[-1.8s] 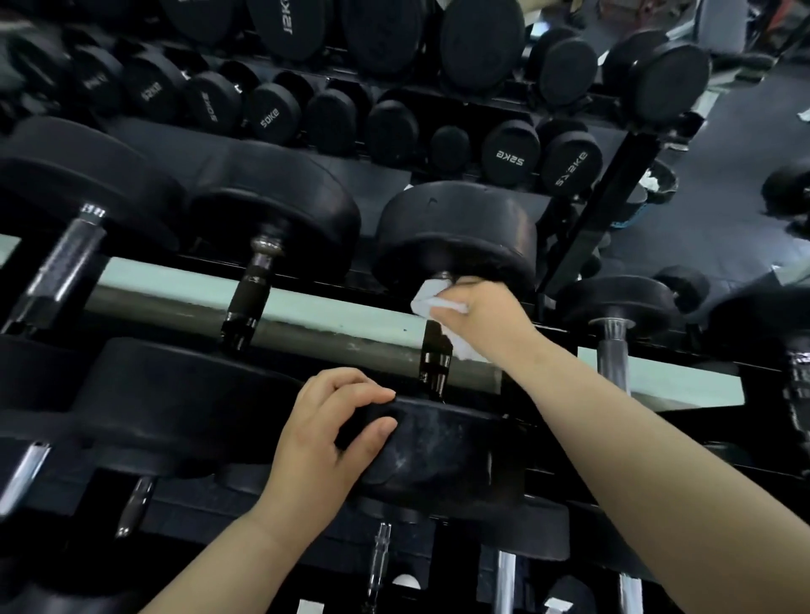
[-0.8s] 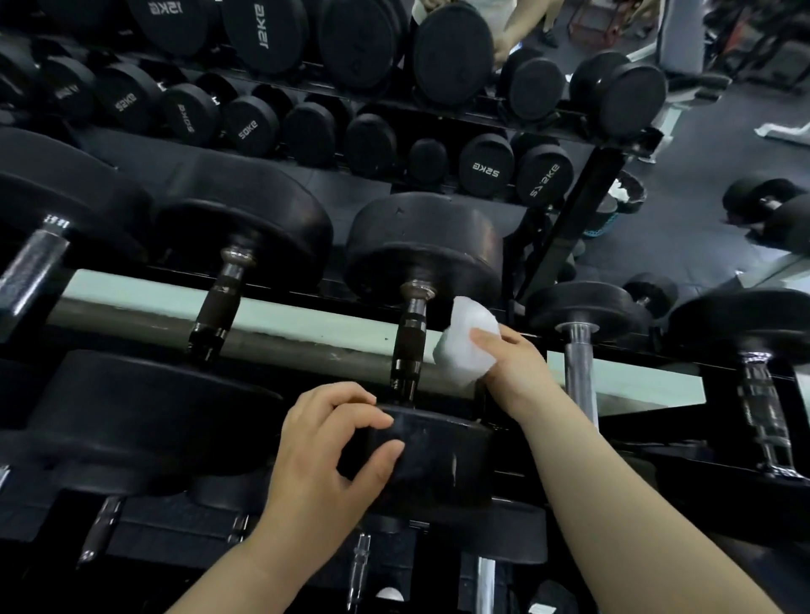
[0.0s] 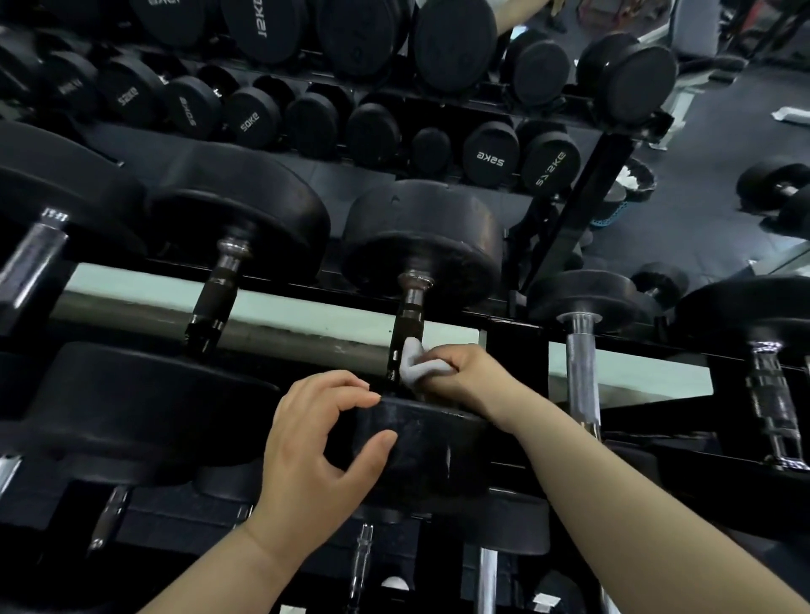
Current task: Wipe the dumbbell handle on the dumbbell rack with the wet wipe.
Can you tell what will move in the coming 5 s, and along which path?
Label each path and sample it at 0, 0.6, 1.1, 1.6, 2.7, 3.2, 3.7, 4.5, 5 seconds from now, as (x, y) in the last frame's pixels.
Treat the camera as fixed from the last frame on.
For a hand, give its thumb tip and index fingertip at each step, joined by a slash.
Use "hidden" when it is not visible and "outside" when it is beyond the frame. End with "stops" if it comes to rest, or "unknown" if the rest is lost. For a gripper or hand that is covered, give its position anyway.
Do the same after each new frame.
white wet wipe: (420, 366) (431, 324) (432, 324) (419, 344) (393, 345) (388, 352) (387, 332) (382, 357) (384, 342)
left hand: (392, 429)/(387, 394) (392, 429)/(387, 394) (391, 427)/(383, 394) (407, 342)/(406, 279) (402, 346)/(399, 346) (391, 368)/(392, 355) (389, 337)/(403, 323) (372, 344)/(407, 319) (371, 343)/(408, 308)
right hand: (411, 378)/(408, 381) (422, 327)/(417, 322) (425, 322)/(421, 322) (405, 325)/(397, 308) (445, 359)/(428, 368) (448, 360)/(428, 370) (448, 361)/(428, 373) (449, 365)/(431, 378) (448, 365)/(431, 380)

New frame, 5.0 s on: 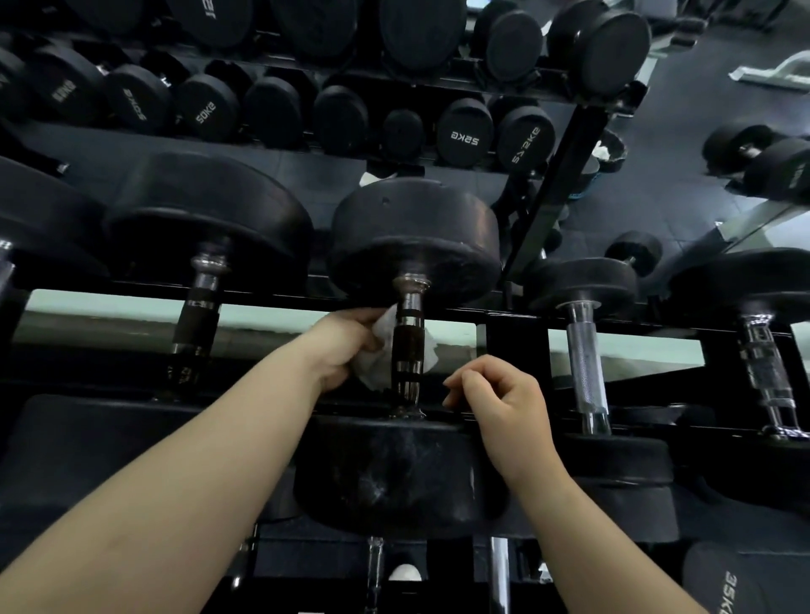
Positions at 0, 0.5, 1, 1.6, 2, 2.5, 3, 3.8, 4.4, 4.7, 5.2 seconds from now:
white wet wipe: (383, 351) (374, 379) (332, 352) (197, 294) (175, 301) (177, 297) (184, 298) (221, 320) (197, 297) (184, 352) (166, 338)
left hand: (370, 353)/(406, 313) (362, 364)/(403, 339) (308, 337)/(300, 288) (53, 431)/(43, 372) (9, 450)/(25, 397) outside/(39, 394) (43, 416)/(46, 390) (45, 423)/(44, 391) (46, 410)/(37, 396) (48, 410)/(39, 395) (39, 405)/(44, 382)
right hand: (458, 374)/(442, 394) (458, 373)/(443, 397) (379, 344)/(400, 272) (214, 303)/(170, 300) (172, 317)/(178, 303) (169, 305)/(177, 286) (184, 299)/(189, 298) (230, 321)/(210, 321) (207, 293)/(185, 293) (200, 348)/(174, 350) (180, 322)/(152, 331)

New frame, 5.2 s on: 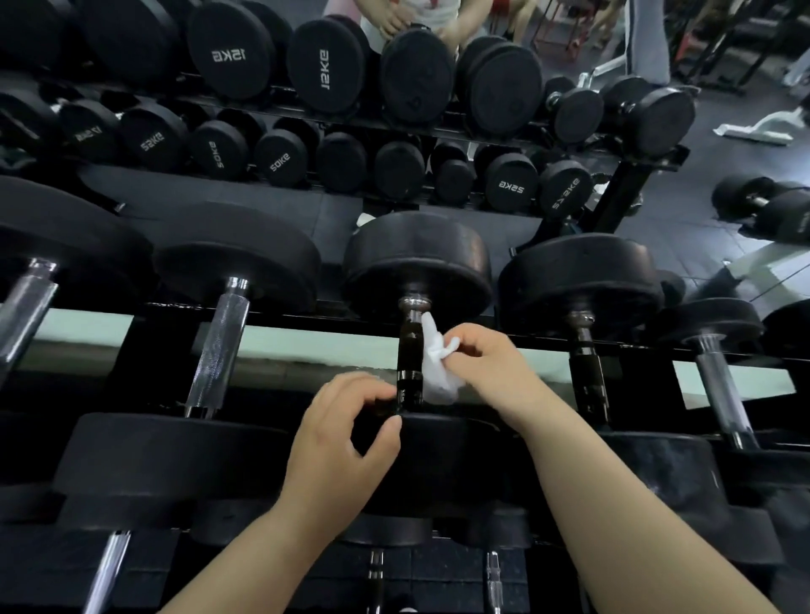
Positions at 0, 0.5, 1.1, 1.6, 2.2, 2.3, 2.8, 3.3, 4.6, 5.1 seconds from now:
white wet wipe: (437, 362) (345, 349) (388, 345) (389, 370) (381, 367) (382, 353) (395, 366) (389, 354) (337, 400) (186, 397)
left hand: (403, 413)/(409, 395) (338, 326)/(325, 341) (404, 341)/(409, 341) (411, 373)/(419, 363) (395, 331)/(395, 335) (378, 305)/(383, 325) (403, 355)/(416, 342) (394, 355)/(410, 327) (328, 386)/(344, 352) (99, 391)/(61, 383)
right hand: (436, 349)/(438, 356) (449, 357)/(431, 349) (459, 373)/(441, 370) (461, 369)/(455, 400) (470, 408)/(450, 422) (472, 408)/(450, 421) (469, 408)/(448, 418) (472, 409)/(449, 420) (362, 371)/(372, 318) (212, 392)/(190, 391)

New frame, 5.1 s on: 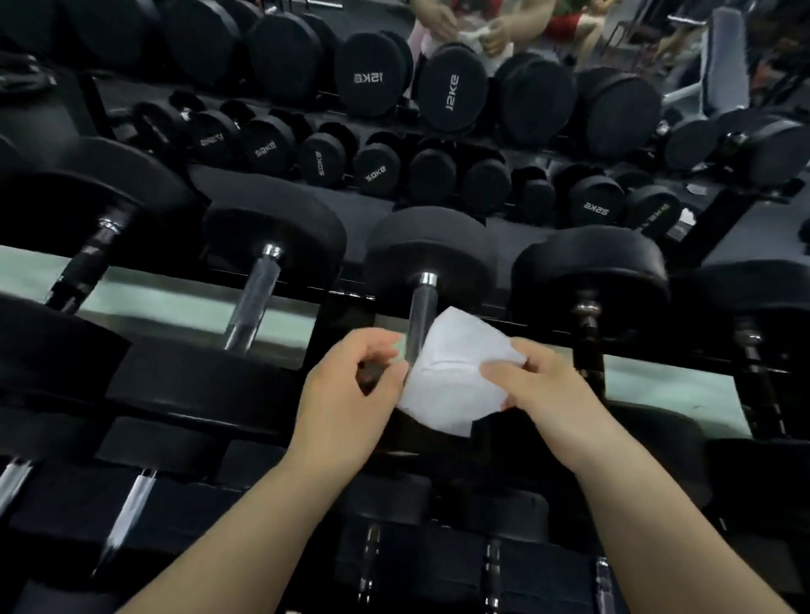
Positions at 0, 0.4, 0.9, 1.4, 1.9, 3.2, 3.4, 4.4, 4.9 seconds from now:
white wet wipe: (456, 371) (460, 298) (405, 322) (404, 336) (401, 353) (440, 306) (438, 342) (432, 320) (433, 310)
left hand: (404, 358)/(411, 347) (395, 374)/(398, 366) (391, 377)/(392, 369) stops
right hand: (476, 369)/(463, 366) (472, 306)/(460, 298) (415, 331)/(404, 328) (409, 347)/(403, 348) (406, 370)/(407, 377) (432, 303)/(435, 302) (424, 344)/(426, 355) (429, 312)/(426, 324) (435, 298)/(435, 306)

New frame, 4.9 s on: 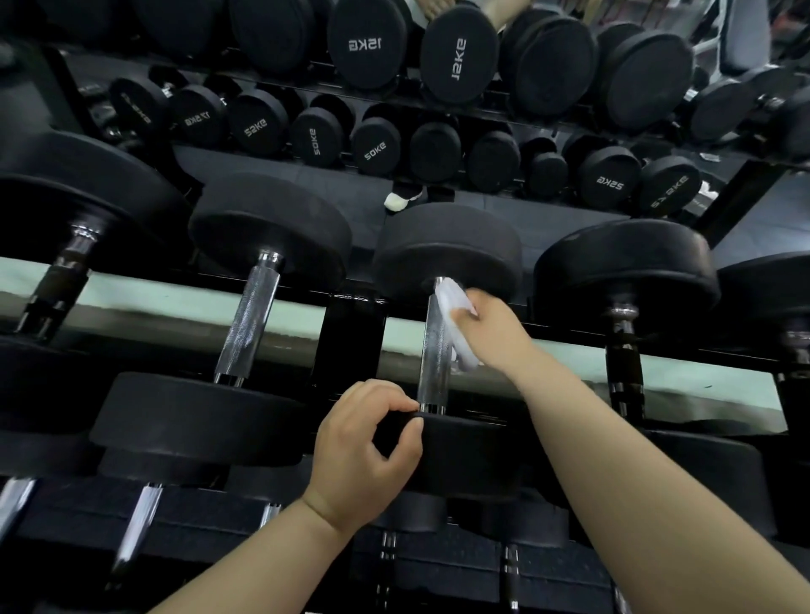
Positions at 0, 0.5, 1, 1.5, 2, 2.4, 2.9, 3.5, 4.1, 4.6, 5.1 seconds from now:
white wet wipe: (456, 320) (470, 359) (368, 339) (432, 303) (427, 328) (435, 307) (415, 372) (408, 364) (413, 344) (406, 355) (365, 371)
left hand: (415, 413)/(419, 405) (421, 387)/(420, 370) (376, 319)/(367, 318) (433, 306)/(431, 303) (448, 333)/(442, 336) (441, 310)/(441, 310) (438, 326)/(438, 348) (400, 360)/(428, 333) (404, 354)/(434, 327) (395, 367)/(427, 347) (367, 374)/(360, 326)
right hand: (456, 306)/(458, 318) (464, 339)/(484, 354) (451, 349)/(442, 345) (474, 372)/(459, 390) (477, 374)/(461, 389) (475, 377)/(461, 390) (472, 377)/(470, 361) (478, 385)/(469, 388) (475, 385)/(466, 387) (472, 383)/(466, 379) (386, 356)/(399, 295)

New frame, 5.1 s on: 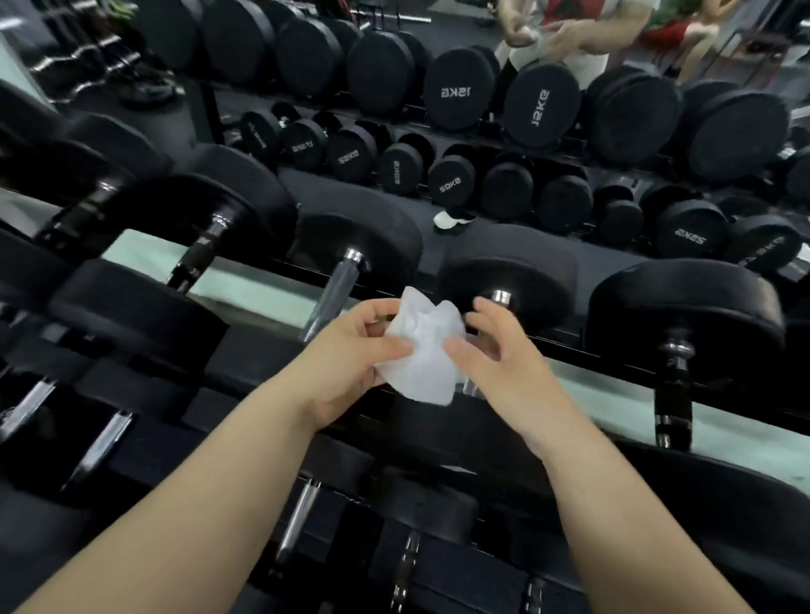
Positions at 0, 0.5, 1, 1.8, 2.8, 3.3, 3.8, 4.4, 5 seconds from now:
white wet wipe: (423, 347) (326, 288) (317, 281) (305, 308) (327, 263) (346, 281) (344, 296) (322, 325) (300, 309)
left hand: (424, 348)/(424, 309) (252, 326)/(258, 311) (256, 328)/(254, 318) (257, 328)/(253, 316) (256, 328)/(251, 317) (255, 327)/(253, 319) (253, 327)/(254, 320) (255, 327)/(253, 319) (250, 310)/(267, 291)
right hand: (442, 335)/(459, 292) (333, 286)/(322, 277) (310, 292)/(316, 277) (303, 309)/(310, 313) (328, 272)/(329, 282) (346, 270)/(340, 272) (344, 284)/(337, 285) (313, 318)/(315, 322) (289, 292)/(294, 296)

